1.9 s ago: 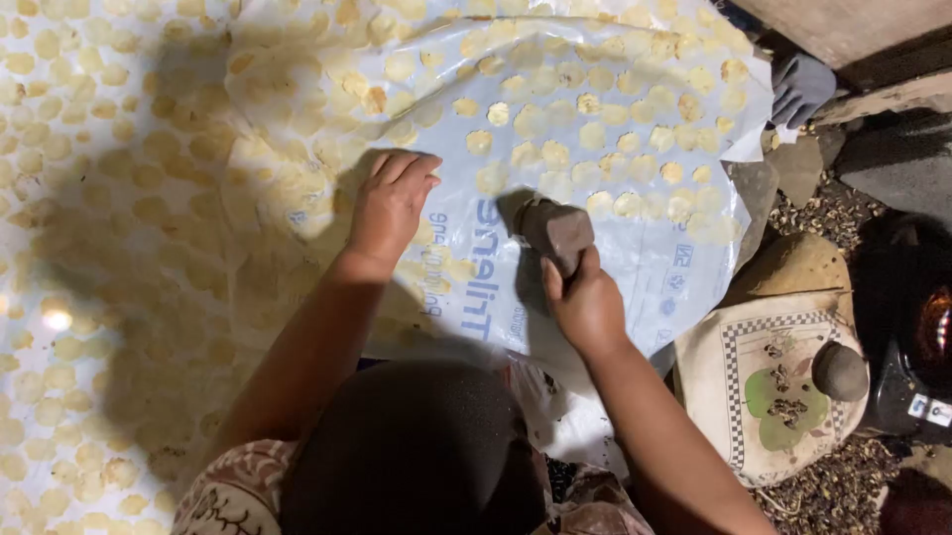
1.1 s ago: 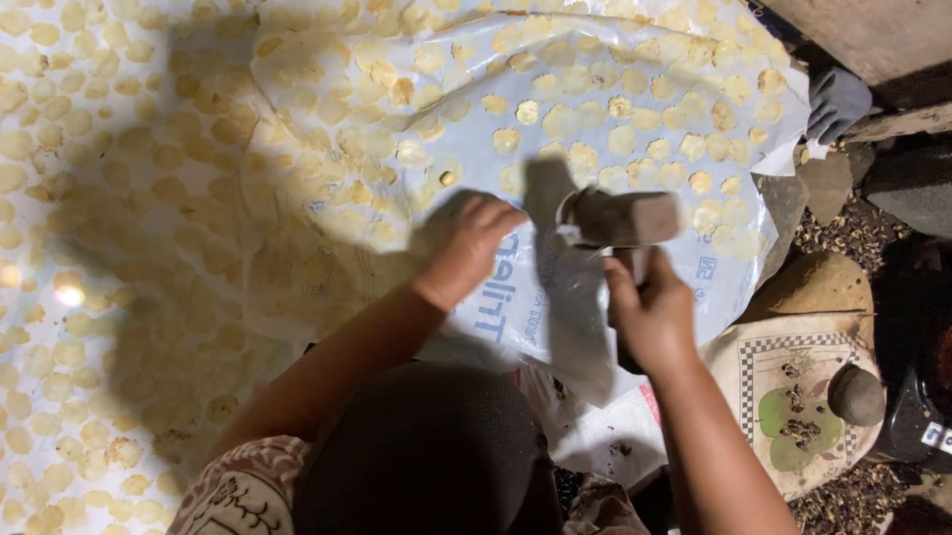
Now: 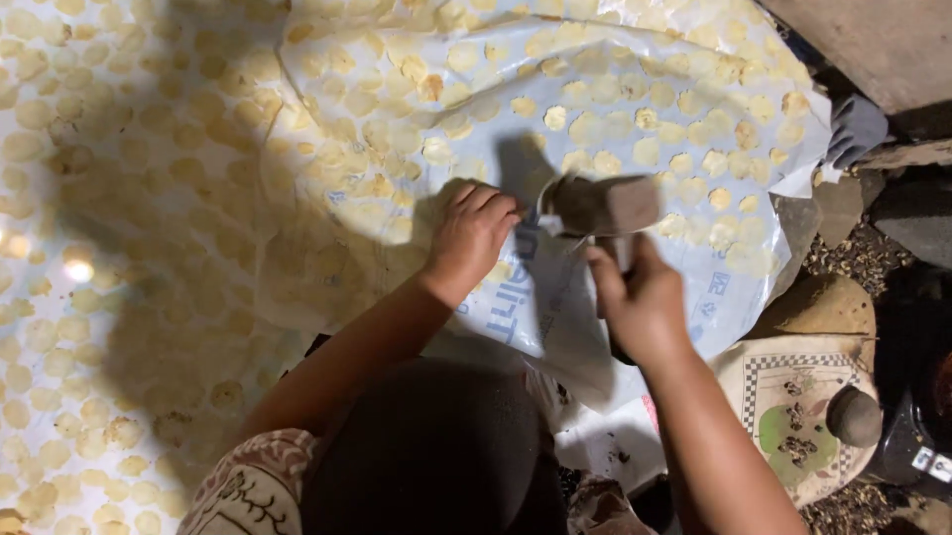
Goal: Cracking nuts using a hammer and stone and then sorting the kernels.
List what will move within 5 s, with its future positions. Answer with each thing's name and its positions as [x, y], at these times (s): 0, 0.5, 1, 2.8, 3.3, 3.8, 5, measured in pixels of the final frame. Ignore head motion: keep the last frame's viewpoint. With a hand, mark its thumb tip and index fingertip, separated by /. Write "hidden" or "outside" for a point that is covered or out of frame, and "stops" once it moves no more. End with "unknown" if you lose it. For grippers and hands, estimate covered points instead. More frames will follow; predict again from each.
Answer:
hammer with square metal head and brown handle: [611, 220] [553, 220] [563, 235] [657, 238] stops
round grey stone: [854, 418] [854, 418] [854, 418] [854, 418] [854, 418] [854, 418] outside
translucent Trilene plastic sheet with flattened kernels: [562, 186] [573, 179] [595, 181] [541, 185] stops
handful of roasted nuts with yellow kernels: hidden hidden hidden hidden outside [943, 450] [779, 467]
left hand: [515, 219]/[514, 206] [447, 172]/[454, 143] [457, 162]/[458, 133] unknown
right hand: [592, 254]/[610, 261] [547, 251]/[578, 246] [558, 272]/[585, 267] outside [949, 480]/outside [933, 455]/[944, 454] [817, 468]/[858, 452]

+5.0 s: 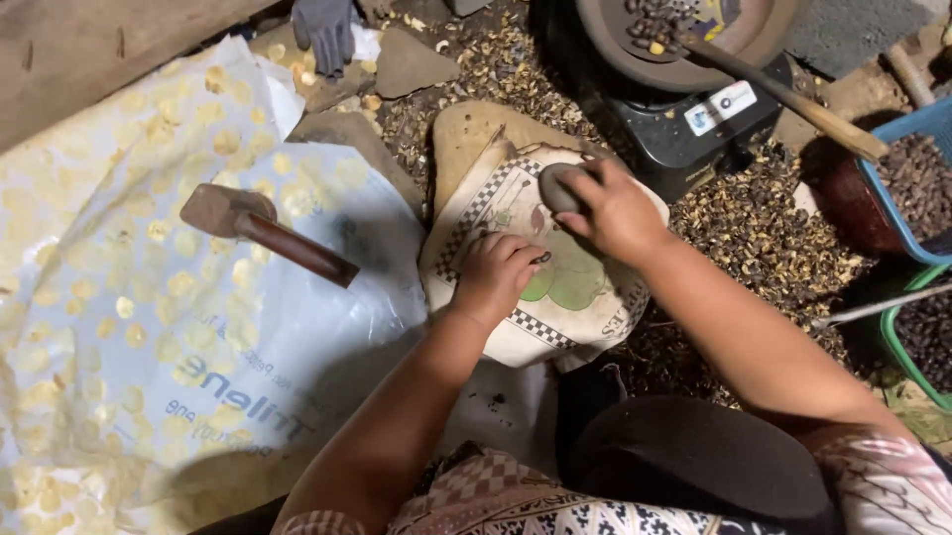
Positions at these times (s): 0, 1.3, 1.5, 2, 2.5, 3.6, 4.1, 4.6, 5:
round grey stone: [564, 187] [570, 251] [542, 266] [559, 241] [551, 246] [522, 233] [532, 235] [517, 237] [517, 232]
handful of roasted nuts with yellow kernels: [540, 257] [525, 254] [523, 247] [521, 256] [511, 247] [502, 260] [514, 266] stops
left hand: [533, 271]/[540, 253] [519, 254]/[528, 239] [514, 255]/[526, 236] [523, 262]/[521, 246] [505, 251]/[503, 237] [498, 256]/[492, 240] [484, 255]/[479, 246] [484, 259]/[482, 248] [485, 255]/[487, 241]
right hand: [562, 220]/[563, 174] [558, 263]/[573, 232] [532, 279]/[544, 244] [551, 258]/[560, 221] [545, 259]/[556, 230] [513, 251]/[518, 210] [524, 248]/[537, 212] [508, 257]/[516, 216] [512, 251]/[522, 219]

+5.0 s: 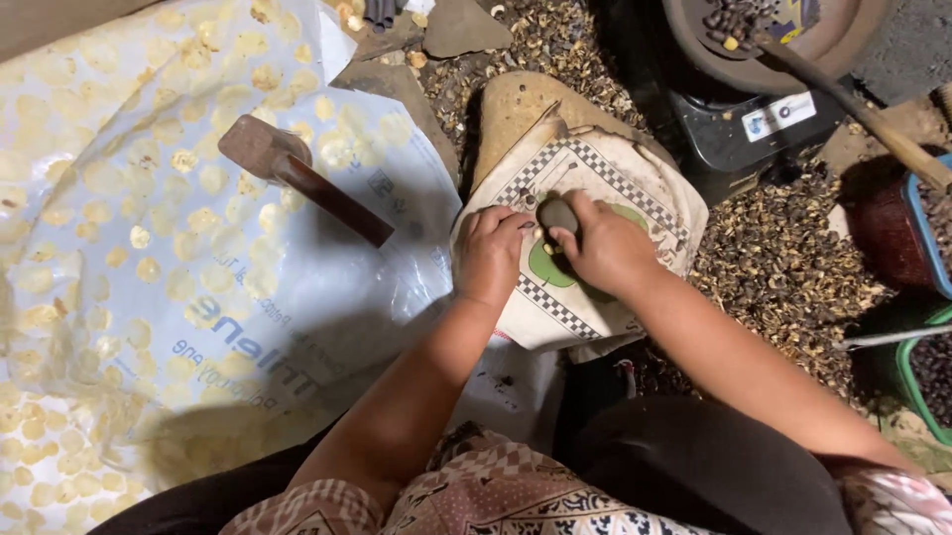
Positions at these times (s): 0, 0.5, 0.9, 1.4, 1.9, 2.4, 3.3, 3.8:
round grey stone: [558, 215] [549, 218] [544, 226] [543, 213] [611, 164] stops
handful of roasted nuts with yellow kernels: [547, 247] [547, 247] [547, 247] [547, 247] [547, 247] [547, 247] [541, 267] [537, 277]
left hand: [525, 233]/[530, 220] [511, 240]/[516, 224] [511, 248]/[500, 209] [519, 256]/[495, 211] [519, 254]/[503, 213] [535, 244]/[548, 232] [533, 256]/[534, 249] [542, 256]/[556, 255]
right hand: [554, 233]/[570, 202] [542, 238]/[554, 196] [542, 250]/[546, 211] [539, 232]/[556, 197] [603, 259]/[598, 245] [603, 301]/[590, 285] [574, 254]/[561, 234] [566, 297]/[546, 262]

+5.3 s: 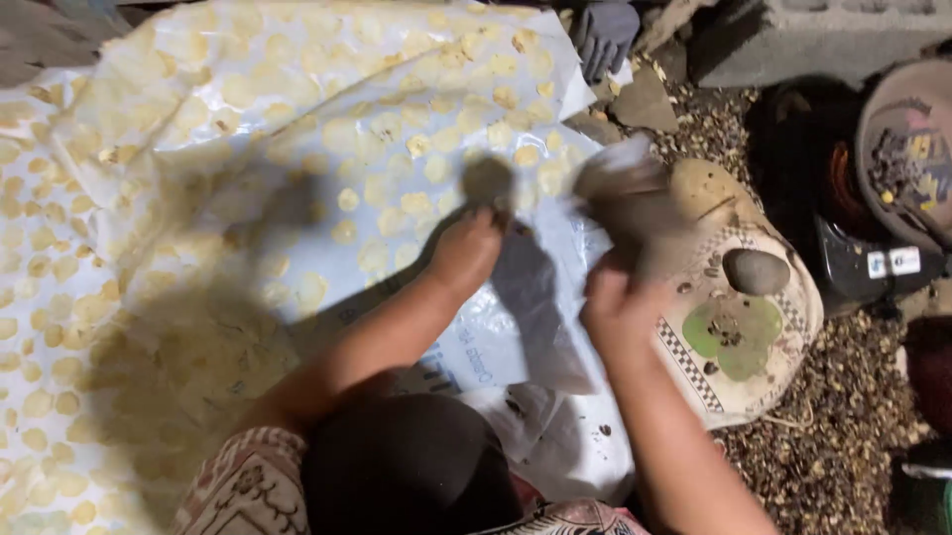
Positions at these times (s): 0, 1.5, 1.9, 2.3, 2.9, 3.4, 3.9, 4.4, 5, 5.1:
hammer with square metal head and brown handle: [632, 215] [524, 258] [542, 239] [487, 272] [507, 254] [430, 282] [316, 241] [316, 217] [394, 234] [352, 270]
translucent Trilene plastic sheet with flattened kernels: [379, 201] [384, 203] [377, 214] [374, 199] [394, 206] [380, 218] [382, 223] [370, 228] [363, 230] [370, 226]
left hand: [504, 232]/[503, 225] [446, 242]/[448, 217] [445, 271]/[457, 260] [436, 255]/[454, 215] [369, 199]/[370, 189] [286, 258]/[286, 238] [271, 257]/[274, 248] [255, 293]/[268, 281] [327, 276]/[322, 271] [291, 276]/[282, 250]
right hand: [602, 252]/[599, 259] [516, 280]/[549, 272] [534, 266]/[555, 274] [493, 284]/[512, 268] [499, 279]/[530, 270] [435, 315]/[460, 299] [327, 268]/[356, 251] [315, 258]/[343, 232] [376, 289]/[392, 306] [359, 294]/[384, 280]

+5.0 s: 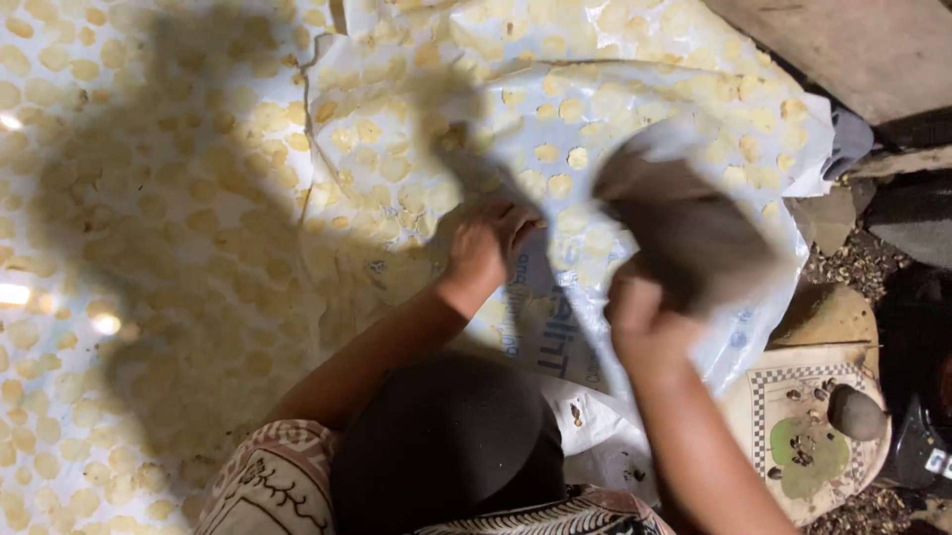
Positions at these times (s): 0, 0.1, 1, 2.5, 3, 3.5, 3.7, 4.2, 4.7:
hammer with square metal head and brown handle: [684, 230] [557, 234] [646, 326] [714, 385] stops
translucent Trilene plastic sheet with flattened kernels: [558, 201] [565, 200] [589, 213] [941, 459] stops
left hand: [535, 228]/[532, 221] [498, 211]/[506, 185] [510, 209]/[515, 170] [460, 395]/[473, 372] [578, 484]/[598, 433] [601, 459]/[620, 417] outside/[704, 497] outside [902, 489]/[872, 490]
right hand: [635, 269]/[626, 289] [558, 259]/[579, 257] [621, 341]/[648, 349] outside [893, 527]/outside outside outside outside outside/[919, 527]

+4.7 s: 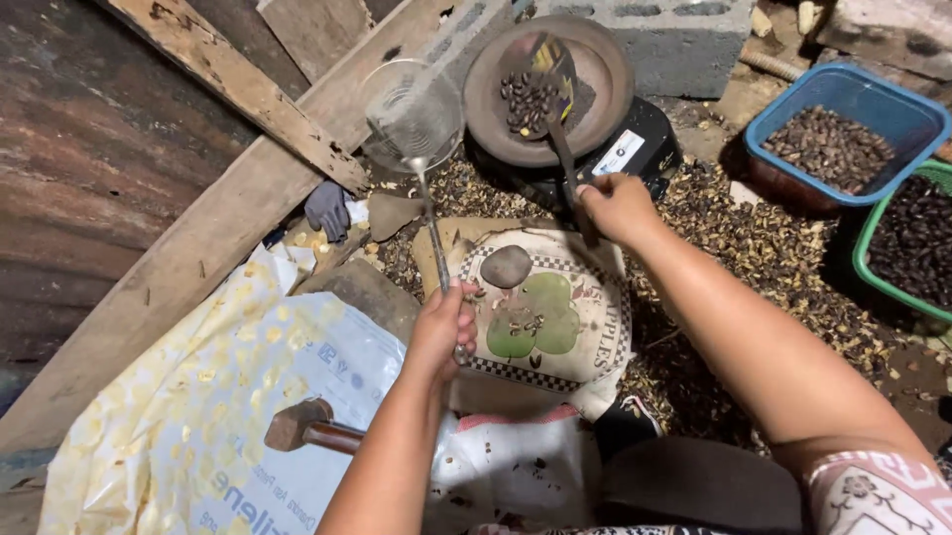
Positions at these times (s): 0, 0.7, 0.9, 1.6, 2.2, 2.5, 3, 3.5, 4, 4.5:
slotted spatula with wooden handle: [559, 141] [570, 106] [612, 93] [588, 152] [571, 148] [570, 151] [604, 136] [581, 156] [586, 152] [624, 107]
wire skimmer with long metal handle: [421, 175] [426, 162] [420, 169] [405, 175] [405, 167] [404, 171] [408, 170] [423, 155] [410, 131] [480, 136]
left hand: [455, 282]/[474, 290] [431, 272]/[449, 269] [424, 279]/[444, 274] [408, 284]/[431, 278] [410, 281]/[432, 278] [408, 280]/[429, 276] [410, 281]/[432, 276] [422, 258]/[439, 258] [416, 227]/[431, 235] [471, 215]/[487, 220]
right hand: [582, 189]/[594, 189] [607, 191]/[607, 151] [638, 180]/[643, 131] [623, 171]/[621, 168] [602, 174]/[600, 174] [603, 177]/[602, 179] [644, 167]/[646, 162] [625, 176]/[619, 180] [627, 176]/[625, 176] [677, 149]/[672, 142]

